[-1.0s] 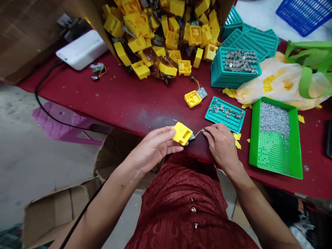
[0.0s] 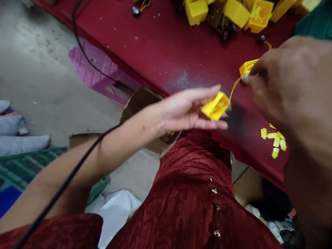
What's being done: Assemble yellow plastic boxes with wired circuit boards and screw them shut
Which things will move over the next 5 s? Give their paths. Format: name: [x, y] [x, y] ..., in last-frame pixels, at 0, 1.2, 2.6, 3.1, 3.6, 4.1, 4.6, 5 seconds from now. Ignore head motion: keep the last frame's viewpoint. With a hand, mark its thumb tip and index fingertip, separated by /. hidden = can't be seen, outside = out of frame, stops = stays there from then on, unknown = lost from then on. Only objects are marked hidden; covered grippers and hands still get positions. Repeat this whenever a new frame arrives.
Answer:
yellow plastic box: [216, 106] [256, 139] [239, 131] [244, 144] [236, 137] [233, 136] [232, 131] [238, 135]
wired circuit board: [228, 109] [262, 118] [244, 113] [251, 123] [259, 124] [252, 120] [244, 116] [249, 120]
left hand: [215, 89]/[226, 106] [271, 134]/[271, 132] [247, 140]/[245, 129] [264, 156]/[249, 141] [252, 144]/[245, 133] [239, 143]/[240, 126] [237, 140]/[240, 122] [244, 143]/[247, 124]
right hand: [235, 77]/[233, 81] [261, 145]/[251, 146] [246, 144]/[237, 142] [262, 124]/[251, 116] [260, 129]/[264, 121] [273, 133]/[274, 122] [239, 136]/[236, 139] [247, 134]/[244, 135]

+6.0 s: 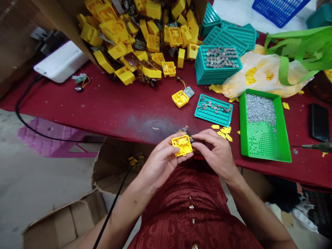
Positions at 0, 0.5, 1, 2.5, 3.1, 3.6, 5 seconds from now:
yellow plastic box: [182, 145] [184, 144] [186, 145] [182, 144] [179, 161] [169, 151] [180, 152]
wired circuit board: [183, 130] [185, 129] [187, 131] [185, 129] [192, 138] [172, 164] [183, 156]
left hand: [183, 147]/[184, 135] [187, 148]/[187, 135] [189, 148]/[190, 136] [194, 146]/[186, 135] [189, 166]/[190, 151] [169, 151]/[175, 140] [187, 165]/[182, 143]
right hand: [194, 142]/[190, 138] [192, 149]/[189, 148] [192, 150]/[192, 154] [207, 144]/[203, 138] [193, 140]/[191, 135] [180, 164]/[170, 163] [192, 154]/[189, 155]

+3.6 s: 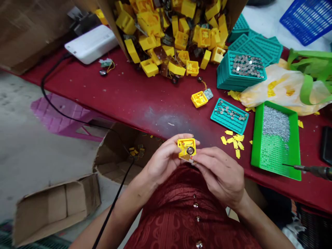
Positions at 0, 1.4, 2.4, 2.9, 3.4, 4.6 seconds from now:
yellow plastic box: [186, 148] [197, 151] [198, 152] [198, 152] [199, 151] [200, 149]
wired circuit board: [191, 161] [201, 155] [199, 156] [199, 153] [199, 151] [200, 149]
left hand: [187, 148]/[192, 138] [204, 165]/[200, 143] [207, 163]/[203, 143] [203, 152]/[202, 141] [201, 151]/[200, 139] [199, 146]/[202, 135]
right hand: [198, 162]/[190, 160] [210, 155]/[208, 156] [208, 154]/[201, 157] [209, 153]/[203, 153] [207, 150]/[203, 149] [208, 150]/[205, 146]

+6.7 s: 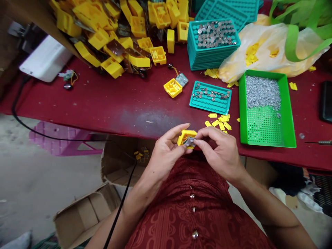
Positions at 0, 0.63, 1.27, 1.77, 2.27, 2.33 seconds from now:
yellow plastic box: [187, 138] [187, 138] [185, 141] [194, 139] [214, 139] [214, 139]
wired circuit board: [189, 142] [189, 142] [185, 141] [194, 139] [213, 139] [213, 140]
left hand: [193, 146]/[190, 126] [194, 146]/[190, 123] [188, 139]/[184, 123] [197, 138]/[195, 124] [223, 138]/[215, 126] [224, 138]/[216, 127]
right hand: [196, 139]/[195, 141] [195, 136]/[191, 140] [193, 137]/[185, 139] unknown

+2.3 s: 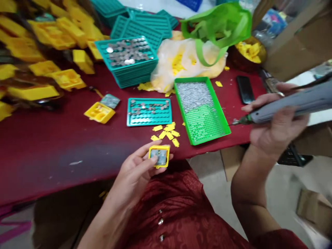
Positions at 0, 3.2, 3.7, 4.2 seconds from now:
yellow plastic box: [159, 156] [183, 161] [175, 157] [129, 157]
wired circuit board: [159, 157] [184, 161] [177, 158] [123, 155]
grey electric screwdriver: [293, 105] hidden hidden [208, 125]
left hand: [165, 153]/[162, 141] [189, 162]/[193, 151] [174, 158]/[180, 143] [131, 154]/[140, 139]
right hand: [286, 103]/[296, 90] [200, 174]/[188, 158] unknown

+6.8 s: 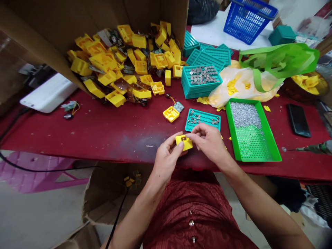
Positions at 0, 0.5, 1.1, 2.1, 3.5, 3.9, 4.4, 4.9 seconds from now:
yellow plastic box: [184, 142] [184, 137] [183, 137] [183, 138] [185, 141] [186, 144] [194, 146] [183, 141]
silver button battery: [183, 139] hidden hidden hidden hidden [182, 142] [190, 143] [179, 138]
silver button battery: hidden [197, 130] [188, 133] hidden hidden [185, 142] [192, 143] [181, 138]
silver button battery: hidden hidden hidden [201, 126] hidden [187, 142] [195, 144] [183, 138]
left hand: [187, 141]/[184, 133] [186, 135]/[184, 129] [187, 138]/[184, 128] [185, 135]/[182, 129] [192, 148]/[189, 133] [191, 146]/[188, 137] [199, 149]/[195, 138] [189, 143]/[185, 134]
right hand: [187, 133]/[191, 136] [195, 129]/[197, 132] [188, 134]/[189, 132] [200, 125]/[201, 129] [189, 140]/[191, 137] [199, 134]/[200, 132] [202, 142]/[202, 145] [207, 143]/[205, 144]

